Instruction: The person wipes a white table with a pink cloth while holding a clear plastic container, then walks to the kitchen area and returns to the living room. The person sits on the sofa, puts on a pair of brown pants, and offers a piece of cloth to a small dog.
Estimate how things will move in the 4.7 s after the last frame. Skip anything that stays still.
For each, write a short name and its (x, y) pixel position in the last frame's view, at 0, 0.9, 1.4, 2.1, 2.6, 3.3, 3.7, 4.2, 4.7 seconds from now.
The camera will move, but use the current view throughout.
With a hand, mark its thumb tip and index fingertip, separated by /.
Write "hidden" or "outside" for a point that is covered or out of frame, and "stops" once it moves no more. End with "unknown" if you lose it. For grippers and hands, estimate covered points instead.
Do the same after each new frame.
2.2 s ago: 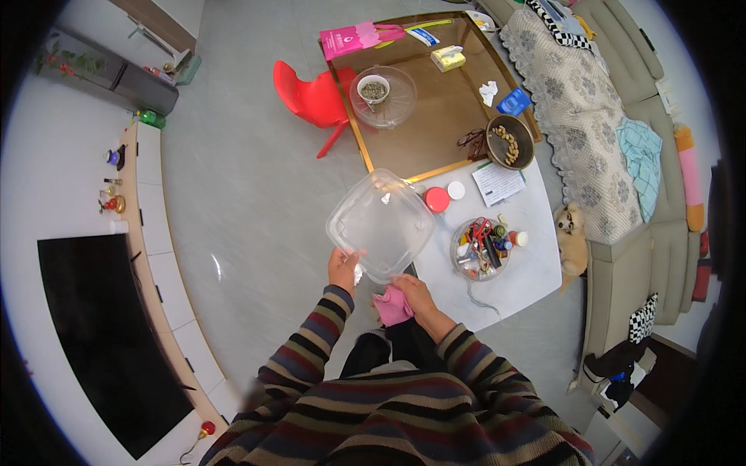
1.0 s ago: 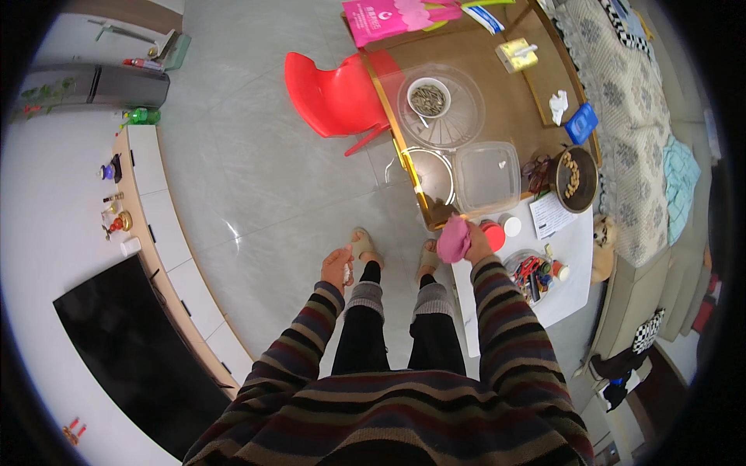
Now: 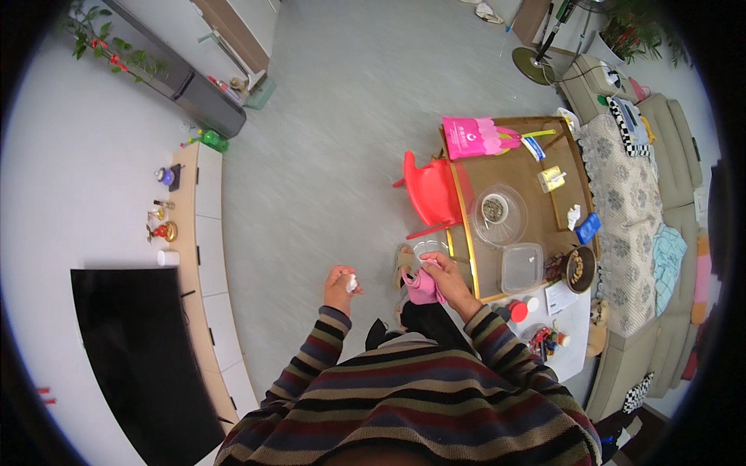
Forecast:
pink cloth: (423, 287) (329, 113) (363, 57) (442, 7) (477, 1) (521, 48) (517, 58) (509, 65) (513, 63)
crumpled white tissue: (351, 282) (329, 103) (385, 44) (483, 22) (542, 62) hidden hidden hidden hidden
clear plastic wrapper: hidden hidden hidden (579, 131) (579, 131) (579, 131) (573, 141) (560, 148) (565, 131)
left hand: (344, 269)/(352, 272) (327, 98)/(338, 99) (355, 43)/(364, 48) outside/(437, 2) outside (518, 38)/(517, 43) (515, 49)/(514, 53) (507, 57)/(505, 60) (510, 55)/(509, 58)
right hand: (424, 264)/(420, 261) (327, 102)/(330, 95) (381, 47)/(380, 45) (480, 21)/(480, 22) (539, 60)/(540, 62) (569, 125)/(570, 135) (572, 146)/(576, 152) (554, 145)/(552, 147) (562, 128)/(561, 133)

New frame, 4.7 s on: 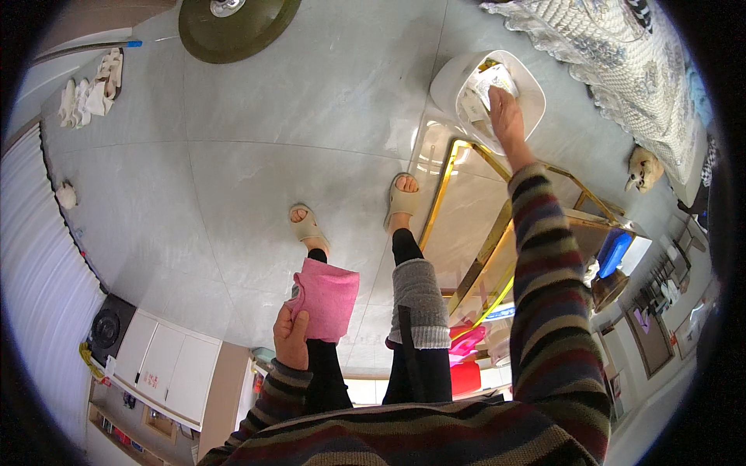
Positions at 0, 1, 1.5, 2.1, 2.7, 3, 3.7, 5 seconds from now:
pink cloth: (325, 299) (260, 328) (272, 364) (239, 426) (166, 412) (144, 403) (123, 403) (62, 332)
white trash bin: (491, 99) (403, 196) (400, 181) stops
clear plastic wrapper: (495, 83) (396, 190) (386, 209) (386, 209) hidden hidden hidden hidden
left hand: (304, 311)/(306, 299) (244, 336)/(248, 324) (257, 370)/(258, 356) (231, 426)/(233, 417) (166, 417)/(166, 411) (153, 411)/(151, 406) (129, 408)/(126, 405) (66, 342)/(66, 337)
right hand: (489, 94)/(490, 90) (366, 228)/(370, 228) (338, 291)/(346, 285) (243, 433)/(235, 419) (158, 410)/(158, 402) (128, 396)/(129, 391) (112, 381)/(117, 380) (54, 277)/(58, 271)

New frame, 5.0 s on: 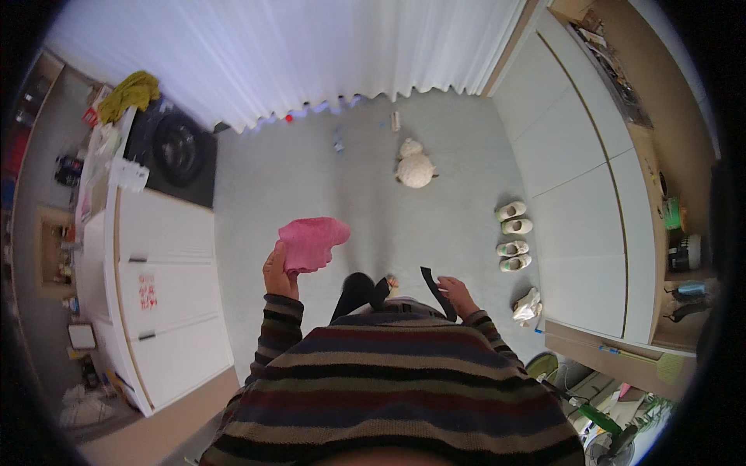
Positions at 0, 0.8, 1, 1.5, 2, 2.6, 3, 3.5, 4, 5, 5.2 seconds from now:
pink cloth: (310, 242) (358, 82) (352, 80) (405, 54) (330, 99) (228, 183) (184, 195) (157, 195) (141, 173) (132, 187) (135, 155)
white pleated curtain: (303, 52) (303, 52) (303, 52) outside outside (210, 4) (150, 52) (125, 66) (135, 57) stops
left hand: (278, 244)/(288, 241) (335, 78)/(340, 81) (337, 79)/(341, 82) (378, 52)/(380, 55) (320, 106)/(322, 106) (225, 192)/(229, 191) (179, 207)/(183, 206) (148, 209)/(151, 210) (133, 184)/(136, 183) (119, 195)/(125, 193) (118, 168)/(123, 167)
right hand: (439, 279)/(435, 278) (507, 81)/(501, 88) (521, 43)/(516, 45) outside outside outside (130, 40)/(130, 41) (150, 74)/(151, 63) (186, 107)/(190, 109) (149, 153)/(157, 158) (153, 87)/(156, 96)

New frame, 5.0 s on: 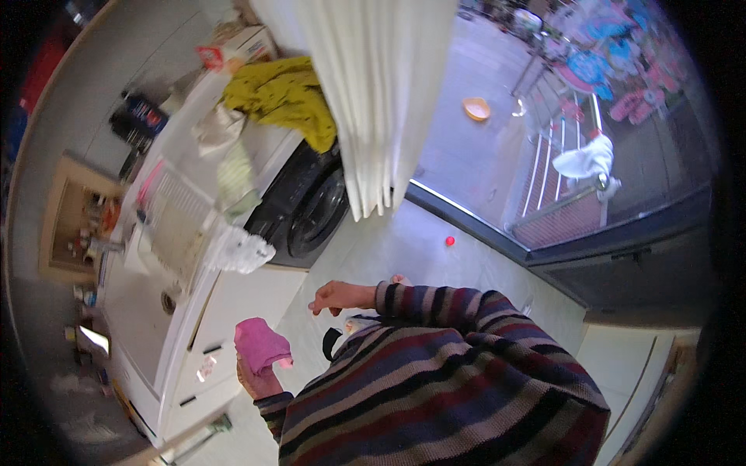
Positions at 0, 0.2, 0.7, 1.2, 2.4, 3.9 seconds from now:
pink cloth: (261, 345) (283, 298) (338, 243) (356, 232) (295, 294) (128, 380)
left hand: (238, 356)/(243, 339) (247, 316)/(252, 302) (297, 245)/(305, 236) (313, 234)/(321, 227) (285, 325)/(266, 316) (123, 406)/(127, 402)
right hand: (310, 306)/(317, 314) (387, 224)/(381, 240) (673, 174)/(673, 168) unknown

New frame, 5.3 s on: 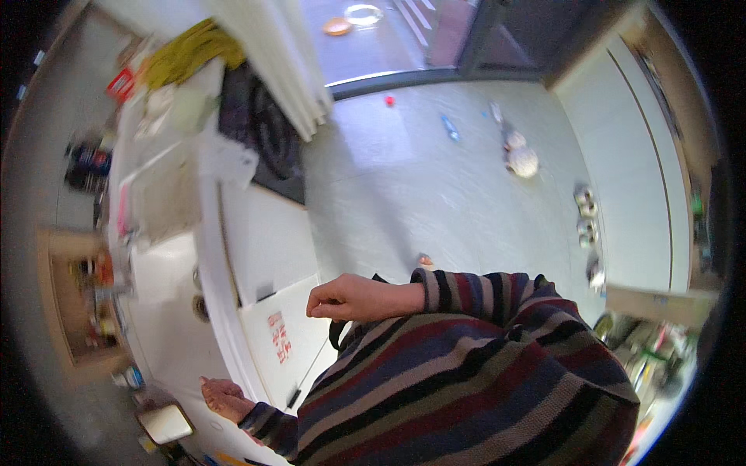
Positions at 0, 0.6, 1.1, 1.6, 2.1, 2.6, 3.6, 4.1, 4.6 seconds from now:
left hand: (197, 380)/(218, 392) (413, 123)/(409, 154) (518, 104)/(509, 118) (581, 148)/(576, 157) (618, 172)/(613, 178) (635, 167)/(633, 171) (637, 202)/(636, 205) stops
right hand: (315, 312)/(315, 310) (530, 229)/(523, 229) (563, 225)/(559, 224) (614, 234)/(610, 233) (648, 244)/(646, 242) (678, 239)/(676, 237) (692, 227)/(691, 228) stops

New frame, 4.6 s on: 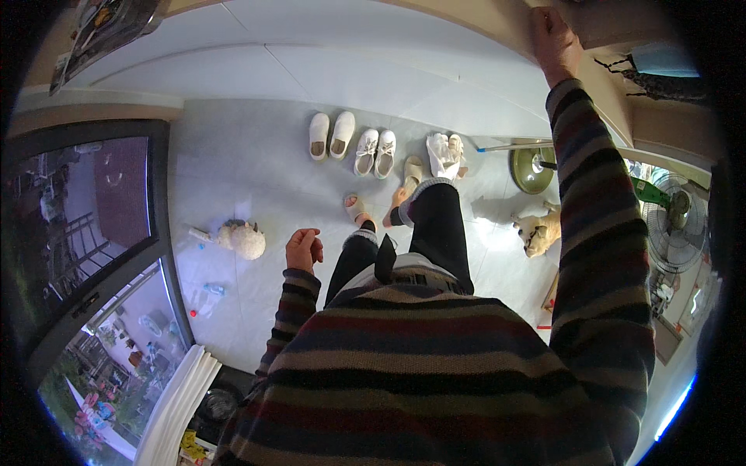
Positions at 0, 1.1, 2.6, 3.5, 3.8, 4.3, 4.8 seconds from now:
left hand: (310, 229)/(316, 231) (288, 232)/(295, 232) (317, 240)/(323, 242) (308, 218)/(312, 220) (301, 196)/(305, 198) (331, 182)/(330, 185) (373, 205)/(370, 208)
right hand: (538, 12)/(539, 13) (535, 13)/(534, 11) (540, 11)/(542, 13) (527, 15)/(528, 16) (512, 11)/(514, 14) (468, 189)/(465, 190) (427, 344)/(425, 339)

